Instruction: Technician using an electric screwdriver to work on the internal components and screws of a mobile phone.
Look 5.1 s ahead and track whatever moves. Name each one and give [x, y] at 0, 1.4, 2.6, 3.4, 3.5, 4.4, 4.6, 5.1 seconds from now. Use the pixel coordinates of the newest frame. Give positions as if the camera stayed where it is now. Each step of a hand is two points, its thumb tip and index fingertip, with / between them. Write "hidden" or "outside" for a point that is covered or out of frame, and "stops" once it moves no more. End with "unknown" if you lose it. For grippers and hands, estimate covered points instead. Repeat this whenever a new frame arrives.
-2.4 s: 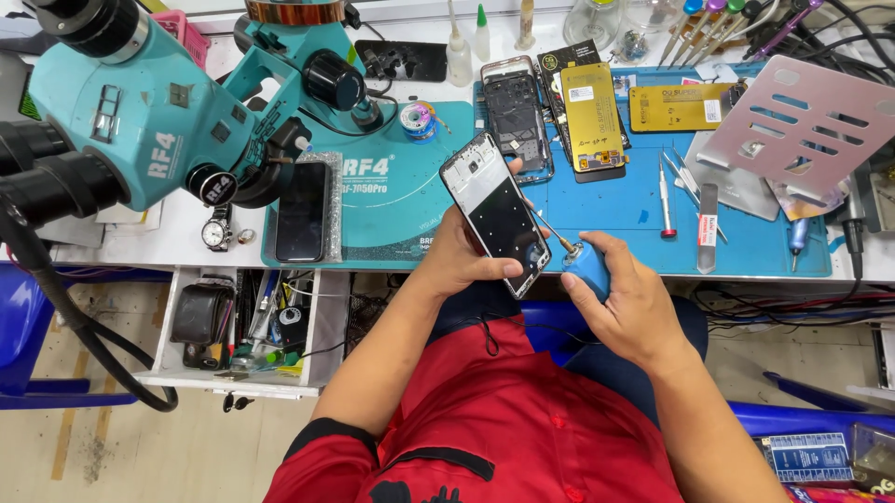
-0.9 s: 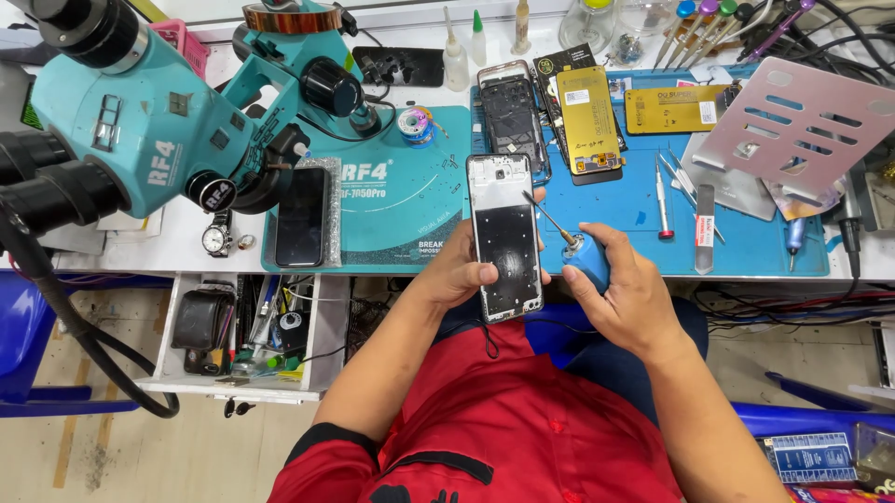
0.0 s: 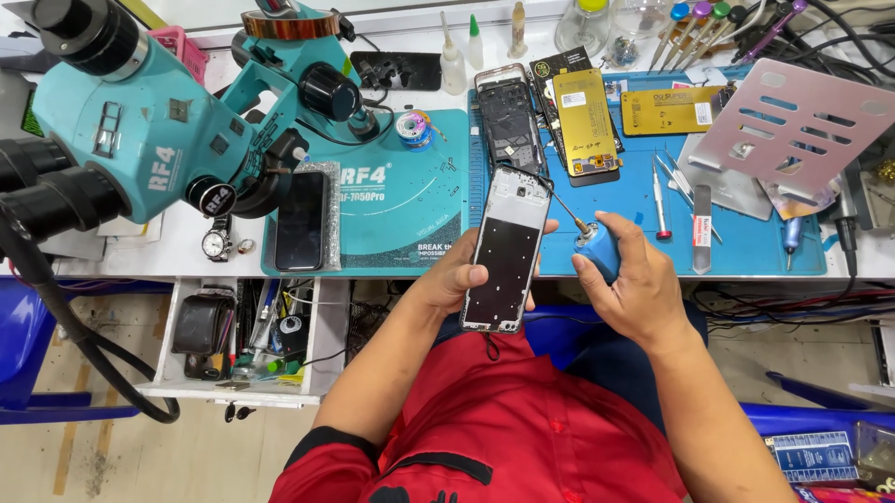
blue electric screwdriver: [597, 250] [604, 245] [575, 269] [570, 267] [572, 265] [569, 272] [572, 270] [597, 255]
left hand: [483, 281]/[535, 253] [468, 241]/[545, 235] [532, 287]/[536, 215] [535, 297]/[536, 229] [536, 297]/[535, 231] [531, 296]/[531, 225] [527, 302]/[536, 217] [463, 292]/[538, 242]
right hand: [581, 260]/[603, 219] [583, 255]/[607, 213] [563, 267]/[577, 235] [560, 266]/[573, 236] [561, 265]/[574, 234] [558, 271]/[570, 238] [561, 269]/[573, 236] [576, 266]/[599, 224]

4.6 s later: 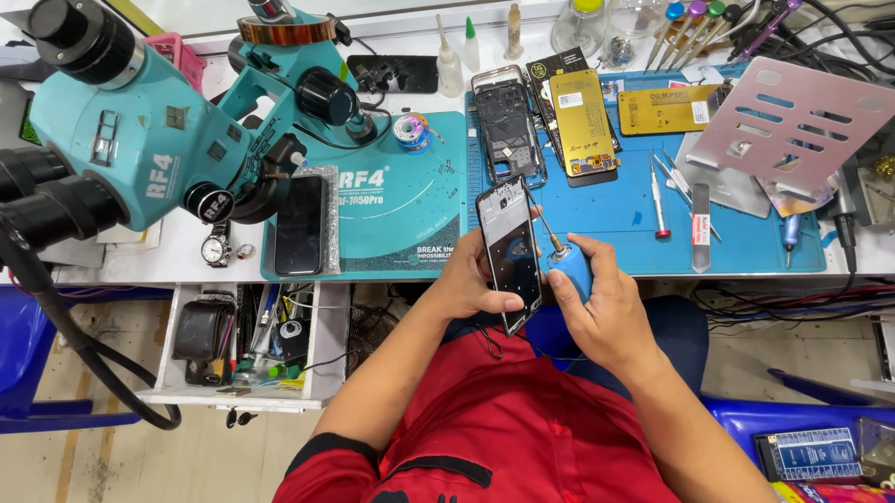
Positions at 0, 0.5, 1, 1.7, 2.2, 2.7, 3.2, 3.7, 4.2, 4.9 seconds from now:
black and silver phone frame: [510, 251] [494, 260] [494, 254] [492, 257] [497, 261] [492, 260] [483, 259] [482, 258] [473, 268] [532, 239]
blue electric screwdriver: [571, 271] [595, 256] [591, 247] [585, 255] [578, 257] [588, 260] [596, 256] [596, 252] [627, 241] [586, 269]
left hand: [526, 304]/[534, 219] [461, 295]/[537, 244] [471, 264]/[543, 238] [461, 272]/[535, 236] [468, 274]/[542, 247] [462, 271]/[540, 243] [457, 264]/[534, 252] [457, 259]/[531, 257] [437, 272]/[531, 265] [536, 295]/[539, 209]
right hand: [559, 270]/[571, 237] [575, 267]/[598, 224] [570, 256]/[597, 214] [564, 263]/[591, 224] [557, 268]/[583, 226] [566, 268]/[594, 227] [574, 267]/[600, 224] [577, 264]/[602, 220] [606, 248]/[636, 210] [538, 295]/[579, 236]

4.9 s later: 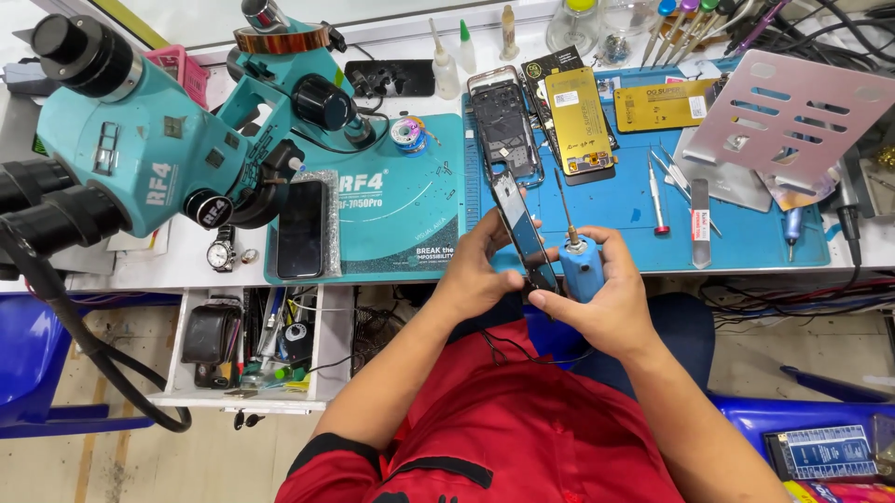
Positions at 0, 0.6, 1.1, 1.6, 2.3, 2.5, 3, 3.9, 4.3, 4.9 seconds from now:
black and silver phone frame: [526, 239] [497, 250] [435, 233] [464, 252] [472, 254] [475, 257] [449, 220] [468, 222] [457, 216] [462, 222]
blue electric screwdriver: [582, 268] [579, 279] [578, 273] [573, 273] [565, 275] [564, 275] [591, 273] [583, 272] [595, 271] [587, 276]
left hand: [529, 295]/[533, 209] [525, 243]/[509, 234] [484, 259]/[436, 183] [517, 281]/[469, 209] [523, 280]/[474, 217] [527, 281]/[477, 220] [473, 253]/[458, 172] [484, 249]/[489, 176] [470, 243]/[477, 167] [484, 256]/[485, 178]
right hand: [534, 295]/[575, 235] [561, 290]/[565, 249] [561, 284]/[575, 245] [555, 279]/[576, 243] [547, 276]/[567, 249] [546, 275]/[565, 247] [569, 282]/[592, 238] [559, 283]/[582, 240] [572, 281]/[596, 238] [565, 285]/[585, 244]

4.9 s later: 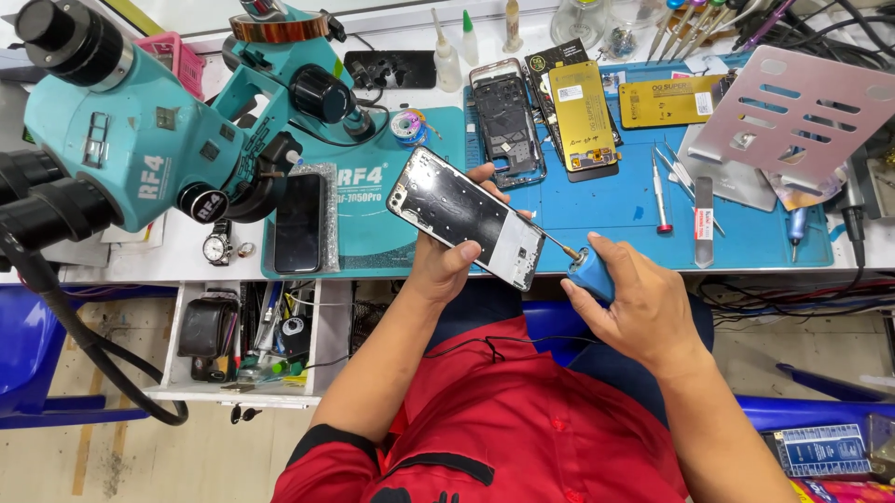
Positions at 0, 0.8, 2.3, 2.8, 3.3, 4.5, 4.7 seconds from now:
black and silver phone frame: [466, 218] [481, 226] [505, 282] [518, 259] stops
blue electric screwdriver: [592, 274] [588, 273] [619, 262] [585, 284] stops
left hand: [487, 253]/[489, 173] [498, 261]/[505, 179] [469, 303]/[557, 254] [532, 301]/[545, 218] [538, 316]/[558, 229] [529, 295]/[552, 220] [537, 301]/[551, 227]
right hand: [568, 283]/[590, 242] [565, 283]/[586, 240] [597, 270]/[626, 227] [564, 289]/[585, 249] [557, 288]/[579, 248] [569, 275]/[588, 240] [565, 286]/[583, 248]

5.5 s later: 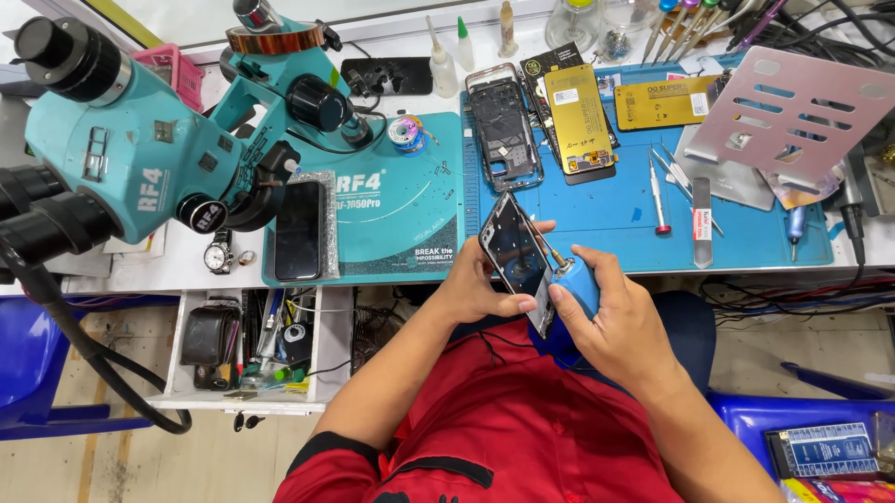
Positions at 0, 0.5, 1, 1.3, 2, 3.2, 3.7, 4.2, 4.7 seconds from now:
black and silver phone frame: [520, 261] [517, 272] [515, 275] [510, 276] [498, 268] [495, 264] [502, 258] [511, 259] [514, 261]
blue electric screwdriver: [575, 284] [576, 279] [587, 271] [593, 265] [597, 255] [599, 265] [587, 276] [569, 281] [569, 281]
left hand: [539, 311]/[546, 238] [529, 306]/[549, 235] [515, 303]/[554, 246] [496, 288]/[553, 250] [470, 263]/[551, 261] [465, 256]/[549, 255] [498, 282]/[540, 224] [527, 297]/[545, 222] [532, 303]/[547, 230]
right hand: [559, 291]/[576, 256] [559, 288]/[578, 251] [567, 279]/[593, 238] [567, 270]/[594, 227] [571, 265]/[598, 224] [575, 274]/[603, 233] [566, 283]/[590, 247] [549, 287]/[574, 251] [550, 287]/[575, 252]

